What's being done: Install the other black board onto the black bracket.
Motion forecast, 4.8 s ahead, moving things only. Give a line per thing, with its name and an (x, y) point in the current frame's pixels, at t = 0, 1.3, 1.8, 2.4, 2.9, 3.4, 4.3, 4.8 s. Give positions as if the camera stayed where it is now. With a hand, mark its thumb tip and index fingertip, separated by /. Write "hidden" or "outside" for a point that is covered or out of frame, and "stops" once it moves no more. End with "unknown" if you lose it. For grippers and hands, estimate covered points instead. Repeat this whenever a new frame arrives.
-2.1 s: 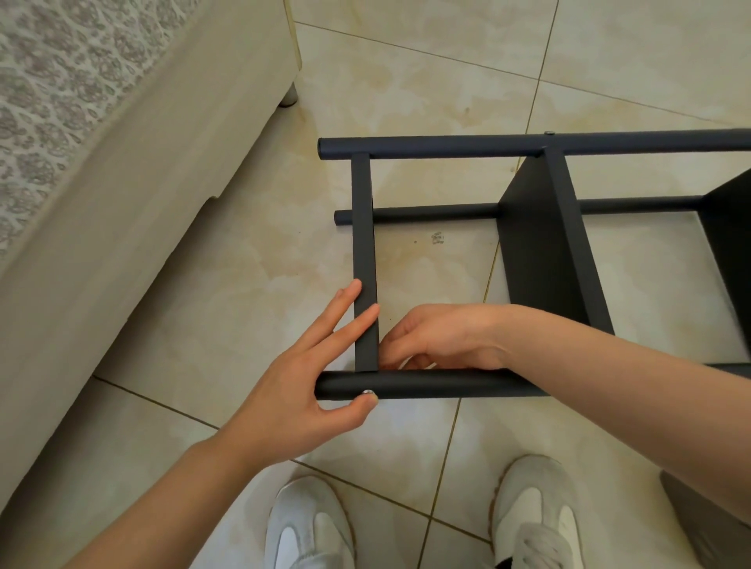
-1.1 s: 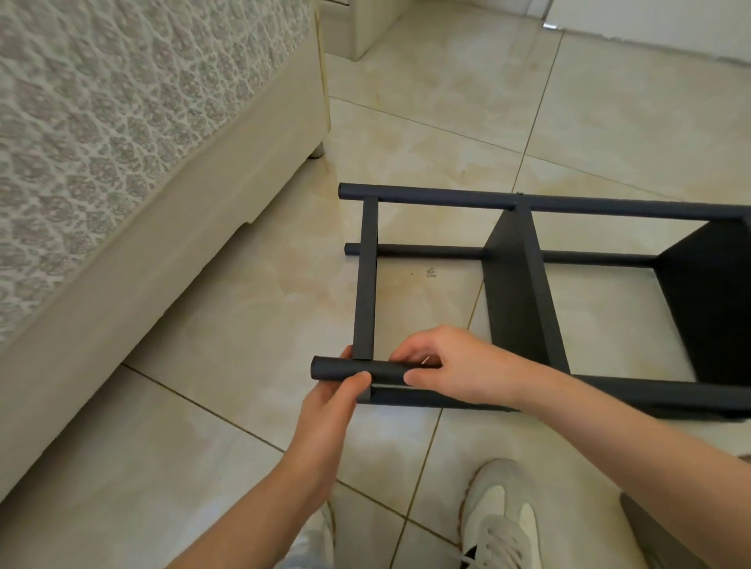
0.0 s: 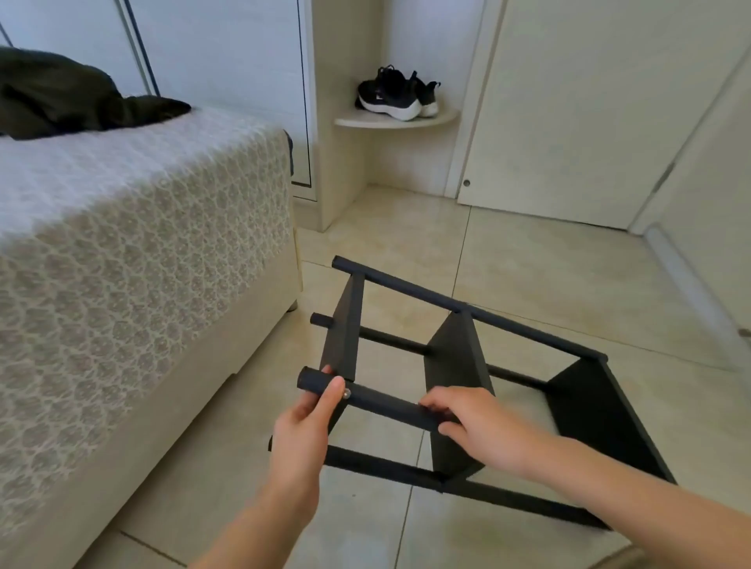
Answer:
black three-tier shelf rack: (460, 375) (604, 363) (556, 413) (520, 410) (540, 389) (582, 398) (705, 461) (600, 402)
left hand: (333, 376)/(338, 382) (619, 261)/(657, 223) (569, 316)/(601, 270) (485, 308)/(503, 237) (416, 223)/(410, 149) (423, 183)/(411, 147) outside outside
right hand: (433, 426)/(413, 411) (505, 407)/(493, 390) (691, 313)/(711, 310) (689, 309)/(695, 291) (707, 329)/(718, 313) outside outside outside

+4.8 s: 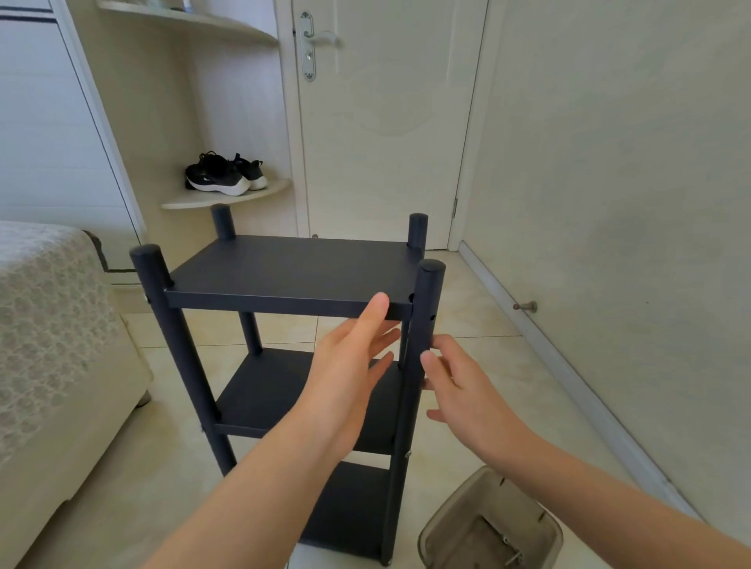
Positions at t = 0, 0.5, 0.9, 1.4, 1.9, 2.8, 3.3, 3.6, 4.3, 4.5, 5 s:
black three-tier shelf rack: (293, 397) (309, 393) (307, 390) (308, 394) (304, 394) (310, 396) (310, 392) (309, 387) (314, 385) (314, 387) (304, 393)
left hand: (387, 302)/(393, 312) (403, 300)/(408, 318) (409, 296)/(409, 311) (402, 296)/(401, 306) (402, 297)/(398, 309) (403, 298)/(406, 313) (402, 297)/(405, 315) (400, 298)/(404, 318) (400, 299)/(409, 321) (400, 302)/(409, 321) (404, 301)/(398, 314)
right hand: (419, 348)/(411, 346) (425, 353)/(418, 348) (427, 349)/(420, 352) (447, 385)/(449, 395) (436, 534)/(449, 552) outside outside outside outside outside (443, 485)/(450, 480)

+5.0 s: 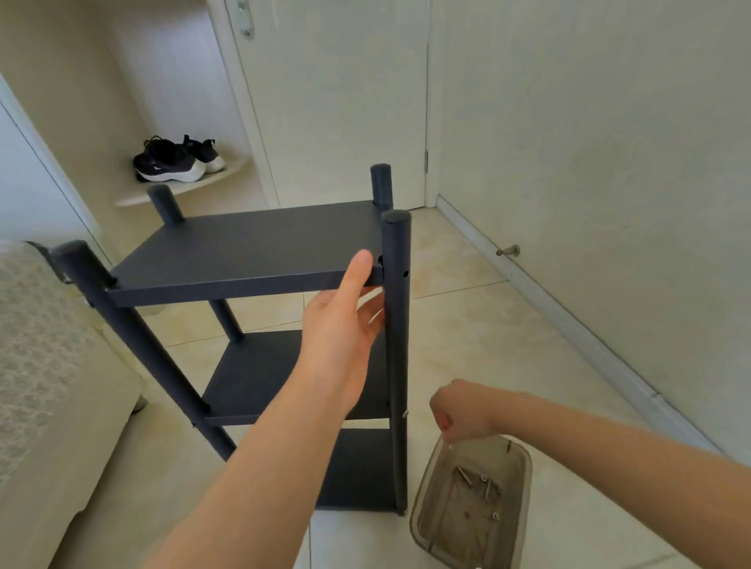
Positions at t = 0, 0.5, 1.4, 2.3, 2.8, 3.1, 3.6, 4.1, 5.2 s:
left hand: (370, 256)/(371, 273) (374, 258)/(373, 284) (370, 259)/(377, 285) (372, 261)/(376, 288) (370, 259)/(373, 284) (371, 259)/(374, 283) (372, 258)/(372, 285) (373, 258)/(373, 292) (364, 257)/(368, 295)
right hand: (444, 434)/(450, 428) (418, 298)/(436, 291) (424, 294)/(442, 287) (411, 285)/(424, 281) (403, 279)/(417, 278) (404, 280)/(420, 279) (398, 281)/(418, 281) (400, 280)/(414, 278) (397, 273)/(413, 271)

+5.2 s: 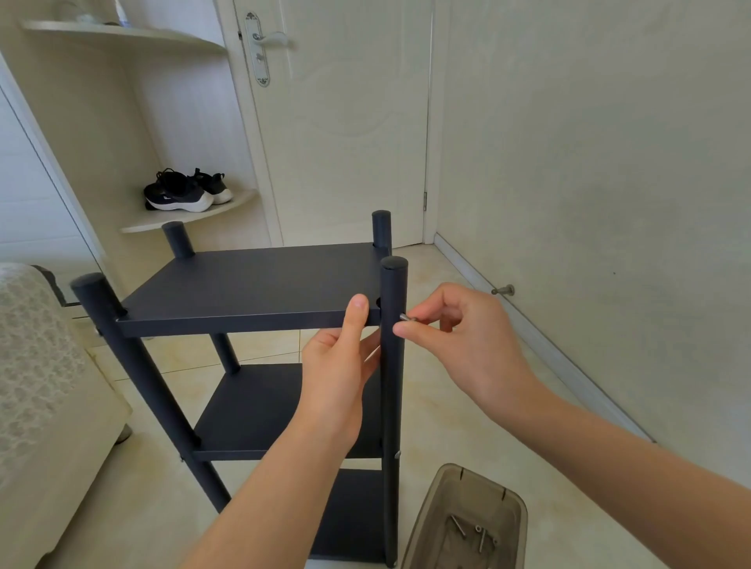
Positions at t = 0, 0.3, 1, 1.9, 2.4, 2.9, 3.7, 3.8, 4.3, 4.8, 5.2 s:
black three-tier shelf rack: (284, 407) (280, 409) (273, 411) (277, 409) (278, 408) (276, 408) (278, 409) (277, 410) (279, 408) (260, 411) (278, 403)
left hand: (361, 303)/(364, 337) (362, 303)/(372, 320) (363, 296)/(372, 315) (361, 298)/(367, 327) (360, 296)/(367, 318) (360, 297)/(368, 319) (366, 297)/(363, 329) (363, 296)/(362, 325) (361, 294)/(358, 318) (383, 319)/(356, 335) (404, 313)/(374, 303)
right hand: (392, 319)/(407, 318) (398, 320)/(409, 322) (396, 319)/(407, 315) (394, 325)/(404, 325) (394, 327)/(411, 319) (402, 313)/(405, 316) (404, 311)/(401, 319) (404, 311)/(401, 320) (399, 307)/(402, 285) (397, 322)/(376, 289) (402, 310)/(379, 292)

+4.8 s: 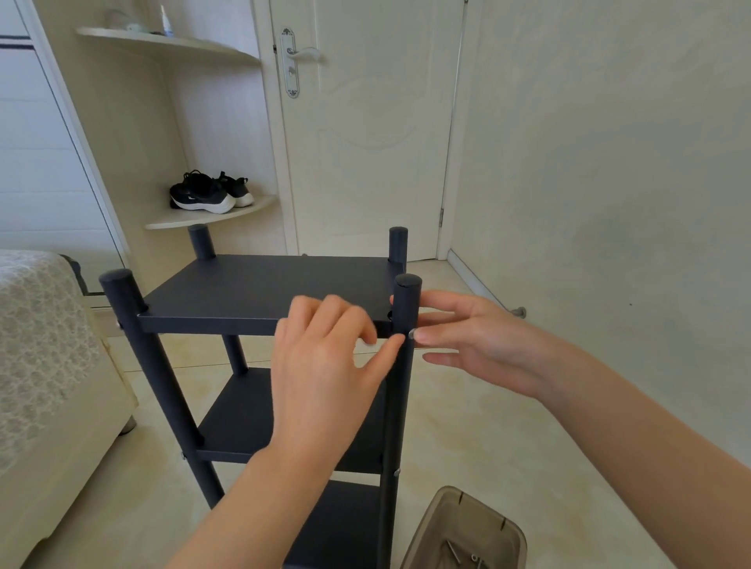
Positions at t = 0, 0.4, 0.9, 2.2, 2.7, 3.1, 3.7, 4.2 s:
black three-tier shelf rack: (268, 417) (286, 410) (286, 410) (291, 419) (296, 415) (300, 419) (305, 415) (310, 419)
left hand: (396, 336)/(367, 349) (416, 331)/(387, 319) (416, 328)/(378, 294) (414, 324)/(379, 298) (416, 326)/(381, 301) (413, 324)/(378, 306) (412, 323)/(377, 309) (410, 325)/(375, 315)
right hand: (409, 340)/(390, 305) (415, 328)/(392, 308) (404, 305)/(376, 314) (450, 512)/(450, 527) (456, 559)/(461, 563) outside outside (484, 540)/(483, 538)

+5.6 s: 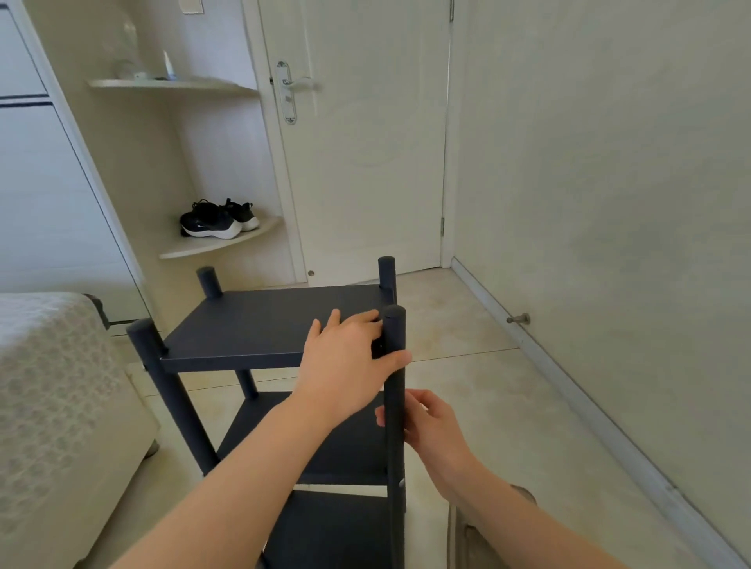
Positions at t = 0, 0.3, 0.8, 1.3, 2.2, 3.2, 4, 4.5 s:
black three-tier shelf rack: (334, 443) (326, 418) (258, 391) (212, 400) (276, 464) (288, 479) (288, 485) (284, 475)
silver screw: hidden hidden hidden hidden hidden (253, 491) (205, 477) (178, 469)
left hand: (406, 345)/(397, 338) (390, 312)/(380, 307) (282, 260)/(271, 258) (188, 275)/(180, 273) (172, 464)/(165, 462) outside/(160, 552) (168, 562)/(162, 523) outside/(167, 537)
right hand: (402, 390)/(390, 394) (390, 360)/(379, 365) (316, 303)/(314, 303) (249, 298)/(250, 299) (247, 418)/(245, 414) (234, 506)/(238, 507) (193, 478)/(197, 480) (178, 474)/(181, 477)

